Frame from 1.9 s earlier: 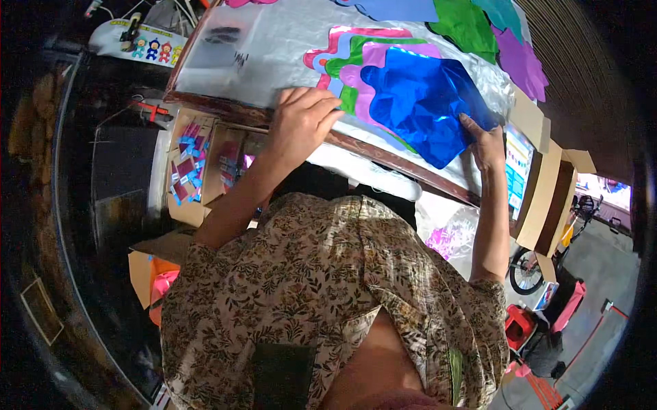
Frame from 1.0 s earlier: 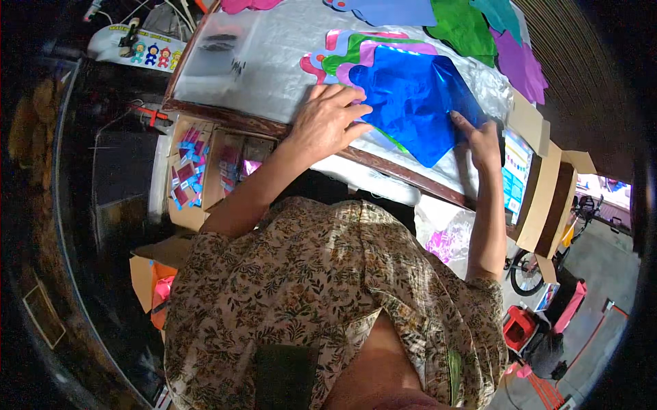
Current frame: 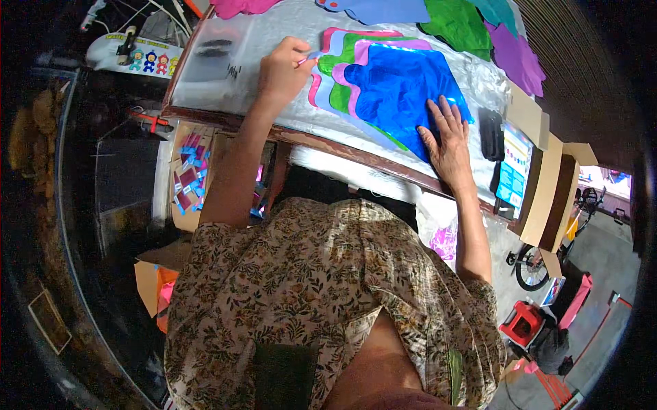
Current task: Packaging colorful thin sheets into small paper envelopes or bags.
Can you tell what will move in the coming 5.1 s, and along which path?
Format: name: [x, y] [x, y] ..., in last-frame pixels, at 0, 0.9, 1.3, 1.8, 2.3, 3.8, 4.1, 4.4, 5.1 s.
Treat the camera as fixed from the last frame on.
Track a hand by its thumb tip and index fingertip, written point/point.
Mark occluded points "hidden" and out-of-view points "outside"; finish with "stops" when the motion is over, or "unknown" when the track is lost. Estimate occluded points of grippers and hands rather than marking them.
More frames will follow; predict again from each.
left hand: [315, 62]/[305, 52] [321, 73]/[297, 40] [322, 21]/outside outside outside outside outside outside outside

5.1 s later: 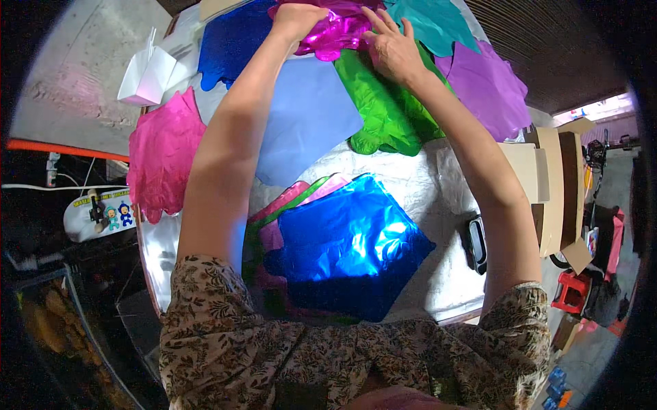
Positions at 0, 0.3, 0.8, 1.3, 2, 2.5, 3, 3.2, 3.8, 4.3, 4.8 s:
shiny magenta foil sheet: [334, 18] [337, 22] [339, 12] [320, 107] [361, 230] [356, 237] [346, 248] [353, 251] stops
teal foil sheet: [431, 22] [431, 22] [431, 22] [431, 22] [431, 22] [431, 22] [431, 22] [431, 22] [439, 22] [457, 27] [447, 27]
left hand: [331, 16]/[330, 16] [348, 10]/[342, 5] unknown
right hand: [374, 44]/[365, 28] [349, 37]/[347, 25] [336, 43]/[338, 31] [358, 25]/[326, 56] [412, 234]/[410, 231] [397, 272]/[401, 266] [400, 286]/[401, 243] [447, 218]/[451, 174] [493, 163]/[493, 133] [457, 56]/[452, 35] [454, 47]/[448, 40]

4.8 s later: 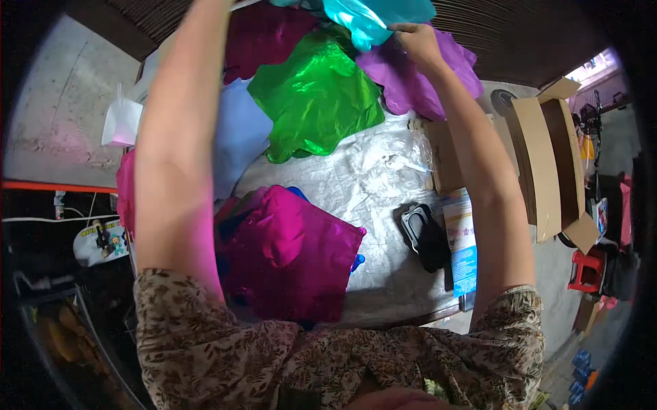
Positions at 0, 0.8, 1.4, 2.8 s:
teal foil sheet: [372, 14] [189, 228] [287, 272] [305, 253]
left hand: outside [173, 227]/[177, 223] [270, 288]/[266, 282] [214, 254]/[186, 236]
right hand: [395, 33]/[389, 28] [405, 59]/[400, 35] [343, 268]/[331, 243] [349, 269]/[365, 237]

